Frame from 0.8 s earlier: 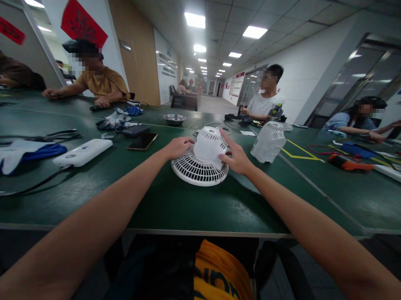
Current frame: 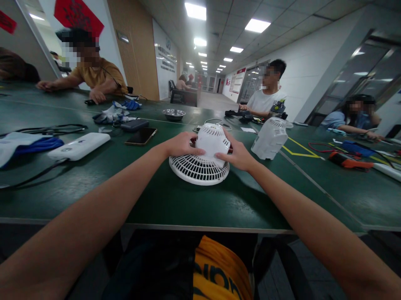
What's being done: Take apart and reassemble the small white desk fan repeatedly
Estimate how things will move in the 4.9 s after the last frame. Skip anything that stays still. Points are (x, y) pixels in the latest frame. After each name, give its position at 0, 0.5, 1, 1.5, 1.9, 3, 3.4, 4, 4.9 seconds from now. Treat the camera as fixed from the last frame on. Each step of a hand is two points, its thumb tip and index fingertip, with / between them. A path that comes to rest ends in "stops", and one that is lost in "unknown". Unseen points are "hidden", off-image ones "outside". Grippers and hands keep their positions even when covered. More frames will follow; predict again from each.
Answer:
white fan grille with motor: (199, 166) (204, 162) (208, 163) (208, 163) (208, 156) (208, 156) (208, 155) (208, 156) (212, 141)
white plastic motor cover: (212, 143) (215, 142) (215, 142) (217, 141) (221, 138) (221, 137) (221, 136) (222, 137) (226, 144)
left hand: (204, 154)/(203, 145) (204, 152)/(207, 135) (211, 159)/(214, 126) (212, 159)/(213, 123) (195, 137)/(192, 133) (191, 138)/(187, 148) (191, 139)/(187, 149) (191, 136)/(186, 147) (197, 134)/(194, 135)
right hand: (217, 155)/(221, 127) (217, 157)/(222, 126) (223, 157)/(221, 130) (219, 156)/(221, 130) (232, 150)/(230, 125) (224, 154)/(229, 130) (224, 153)/(229, 130) (224, 154)/(230, 130) (229, 139)/(220, 140)

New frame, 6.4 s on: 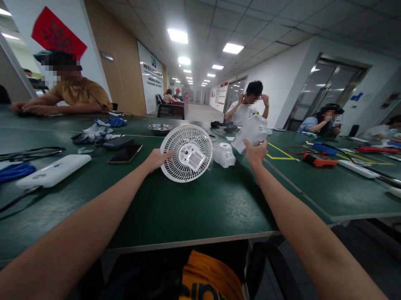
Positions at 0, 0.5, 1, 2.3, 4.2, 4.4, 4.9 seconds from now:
white fan grille with motor: (186, 153) (187, 154) (187, 154) (187, 153) (185, 162) (183, 169) (186, 169)
white plastic motor cover: (224, 154) (224, 154) (244, 157) stops
white plastic motor cover: (256, 130) (231, 133) (253, 135) (223, 136) (212, 149) stops
white plastic motor cover: (242, 142) (226, 148) (247, 147) (250, 142) stops
right hand: (246, 140)/(259, 139) (226, 145)/(240, 140) (248, 143)/(262, 139) (222, 147)/(231, 140) (203, 163)/(209, 155) (200, 171)/(206, 160) (216, 158)/(218, 144)

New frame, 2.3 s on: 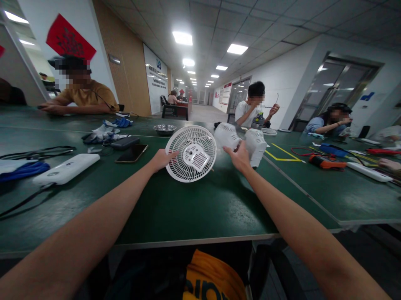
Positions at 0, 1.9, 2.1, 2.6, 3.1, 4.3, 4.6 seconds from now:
white fan grille with motor: (191, 153) (189, 163) (188, 169) stops
white plastic motor cover: (227, 137) (217, 150) (217, 150) (217, 153) (220, 151) (223, 149) (223, 148)
right hand: (226, 148)/(235, 141) (207, 163)/(213, 156) (204, 171)/(210, 160) (220, 159)/(222, 145) (227, 150)/(228, 149) (233, 150)/(227, 150) (234, 148)/(228, 149)

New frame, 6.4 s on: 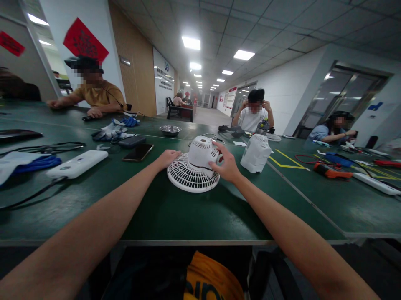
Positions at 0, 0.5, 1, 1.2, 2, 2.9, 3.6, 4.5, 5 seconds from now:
left hand: (182, 152)/(181, 158) (196, 164)/(197, 153) (195, 166)/(196, 155) (195, 166)/(196, 155) (195, 168)/(196, 155) (203, 171)/(202, 139) (202, 171)/(201, 138) (200, 172)/(200, 138) (188, 148)/(188, 148)
right hand: (211, 163)/(212, 142) (211, 165)/(213, 143) (208, 166)/(213, 144) (209, 166)/(213, 144) (207, 168)/(211, 143) (213, 172)/(209, 145) (213, 172)/(208, 146) (207, 170)/(209, 144) (214, 164)/(213, 142)

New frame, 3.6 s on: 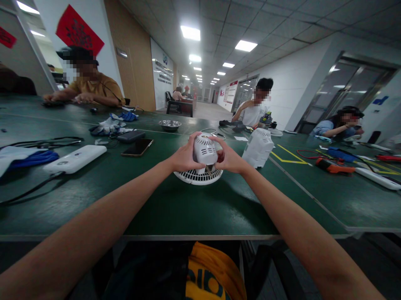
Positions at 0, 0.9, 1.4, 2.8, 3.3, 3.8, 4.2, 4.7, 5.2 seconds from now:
white fan grille with motor: (199, 169) (198, 169) (199, 165) (205, 145) (203, 150) (204, 152) (195, 150) stops
white plastic motor cover: (205, 151) (205, 151) (208, 148) hidden (217, 153) (227, 148) (233, 152) stops
left hand: (203, 166)/(202, 132) (201, 166)/(201, 132) (189, 143)/(189, 142) (181, 133)/(184, 138) (191, 143)/(188, 145) (192, 144)/(188, 146) (184, 144)/(181, 146) stops

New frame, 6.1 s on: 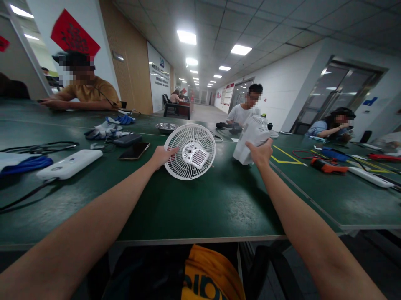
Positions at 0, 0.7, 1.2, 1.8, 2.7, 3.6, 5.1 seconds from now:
white plastic motor cover: (256, 130) (255, 134) (255, 133) (233, 133) (224, 156) stops
right hand: (247, 142)/(266, 137) (249, 144)/(264, 140) (252, 141)/(266, 136) (231, 144)/(244, 133) (249, 148)/(262, 135) (253, 146)/(266, 133) (209, 152)/(201, 160)

